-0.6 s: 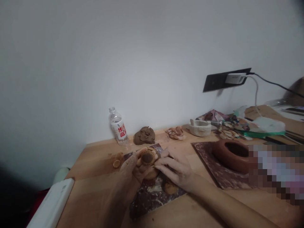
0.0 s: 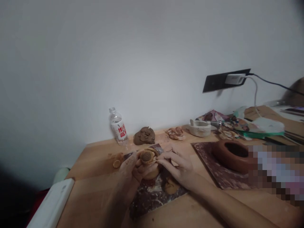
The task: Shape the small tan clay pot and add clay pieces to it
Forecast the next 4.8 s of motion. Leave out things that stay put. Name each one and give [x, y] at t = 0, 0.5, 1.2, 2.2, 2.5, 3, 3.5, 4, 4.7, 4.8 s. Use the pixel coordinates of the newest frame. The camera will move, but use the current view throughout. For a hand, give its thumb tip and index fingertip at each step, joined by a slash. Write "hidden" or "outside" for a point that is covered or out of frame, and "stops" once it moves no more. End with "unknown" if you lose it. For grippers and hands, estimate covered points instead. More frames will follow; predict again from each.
round tan clay disc ornament: [147, 156] [147, 156] hidden hidden [149, 177] stops
thin wooden toothpick: [156, 160] [155, 161] [160, 149] [164, 146] [163, 146] [160, 148] [156, 177] [155, 175] [156, 178] [156, 178]
left hand: [139, 151]/[147, 151] [142, 152]/[148, 151] [150, 165]/[146, 158] [145, 178]/[151, 178] [143, 176]/[149, 167] [145, 176]/[147, 165] [146, 178]/[146, 163] [146, 177]/[147, 166] [148, 176]/[146, 162] [151, 183]/[148, 157]
right hand: [160, 159]/[159, 162] [160, 159]/[159, 163] [167, 148]/[168, 155] [169, 145]/[170, 152] [168, 146]/[171, 153] [165, 147]/[168, 154] [157, 174]/[162, 175] [157, 171]/[162, 173] [156, 175]/[164, 177] [157, 177]/[164, 177]

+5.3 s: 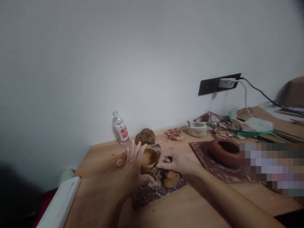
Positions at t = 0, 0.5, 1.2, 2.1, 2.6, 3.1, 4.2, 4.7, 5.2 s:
thin wooden toothpick: [155, 168] [156, 173] [155, 173] [165, 139] [164, 143] hidden hidden hidden hidden
small piece of tan clay: [172, 176] [172, 176] [172, 176] [172, 176] [172, 176] [172, 176] [171, 165] [163, 142] [163, 142]
left hand: [150, 177]/[147, 145] [148, 178]/[146, 145] [147, 177]/[145, 144] [118, 145]/[119, 145] [137, 155]/[137, 146] [143, 156]/[144, 148] [141, 153]/[142, 149] [138, 148]/[135, 139] [141, 150]/[143, 140]
right hand: [156, 166]/[162, 169] [157, 172]/[164, 172] [156, 172]/[165, 173] [166, 140]/[168, 145] [166, 138]/[170, 147] [172, 151]/[175, 155] [170, 173]/[169, 167] [161, 137]/[158, 141] [163, 139]/[160, 142]

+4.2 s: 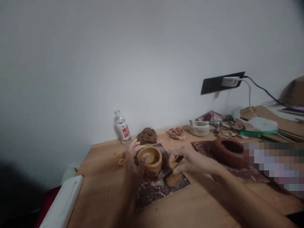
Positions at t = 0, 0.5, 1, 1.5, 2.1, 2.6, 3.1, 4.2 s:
small piece of tan clay: [174, 164] [166, 141] [165, 141] [166, 141] [171, 139] [172, 140] [168, 141] [137, 144]
left hand: [144, 153]/[145, 148] [141, 148]/[138, 139] [144, 149]/[146, 140] [140, 149]/[140, 139] [140, 147]/[144, 141] [140, 146]/[145, 142] [147, 150]/[151, 143] [136, 140]/[132, 140]
right hand: [173, 172]/[172, 166] [164, 136]/[161, 140] [166, 138]/[163, 141] [167, 140]/[163, 141] [170, 134]/[169, 142] [172, 132]/[167, 137] [168, 140]/[166, 141] [170, 150]/[174, 154]

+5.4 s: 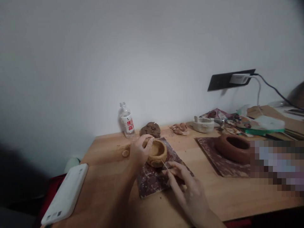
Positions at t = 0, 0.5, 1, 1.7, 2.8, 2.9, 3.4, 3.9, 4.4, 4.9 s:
thin wooden toothpick: [164, 165] [157, 169] [157, 168] [160, 167] [158, 169] [156, 168] [159, 167] [164, 167] [156, 168] [159, 167]
right hand: [171, 175]/[167, 167] [162, 171]/[162, 180] [161, 170]/[160, 177] [165, 170]/[163, 177] [163, 171]/[160, 178] [162, 170]/[160, 177] [165, 169]/[162, 176] [169, 169]/[167, 177] [162, 169]/[160, 178] [165, 169]/[163, 177]

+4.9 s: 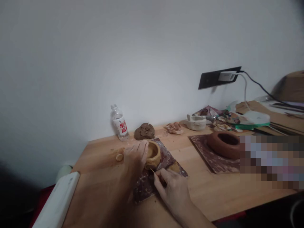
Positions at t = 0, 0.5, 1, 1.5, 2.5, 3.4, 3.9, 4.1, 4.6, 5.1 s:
thin wooden toothpick: [152, 170] [158, 170] [151, 172] [153, 171] [150, 172] [157, 171] [153, 172] [156, 172] [173, 156] hidden
left hand: [149, 148]/[148, 143] [152, 151]/[152, 148] [152, 152]/[151, 145] [150, 151]/[150, 145] unknown
right hand: [158, 172]/[157, 181] [163, 172]/[161, 181] [156, 174]/[155, 182] [159, 173]/[157, 181] [155, 173]/[154, 182] [162, 174]/[160, 182] [160, 173]/[157, 182] [162, 173]/[159, 181] [176, 156]/[176, 162] [176, 138]/[175, 141]

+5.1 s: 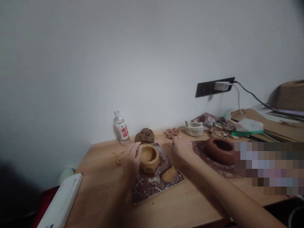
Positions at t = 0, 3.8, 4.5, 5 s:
small piece of tan clay: hidden [125, 145] [129, 150] [126, 145]
left hand: [141, 147]/[142, 144] [132, 141]/[130, 139] [140, 154]/[136, 142] [133, 141]/[131, 139]
right hand: [174, 143]/[173, 146] [138, 168]/[135, 158] [164, 137]/[162, 140] [162, 139]/[158, 139]

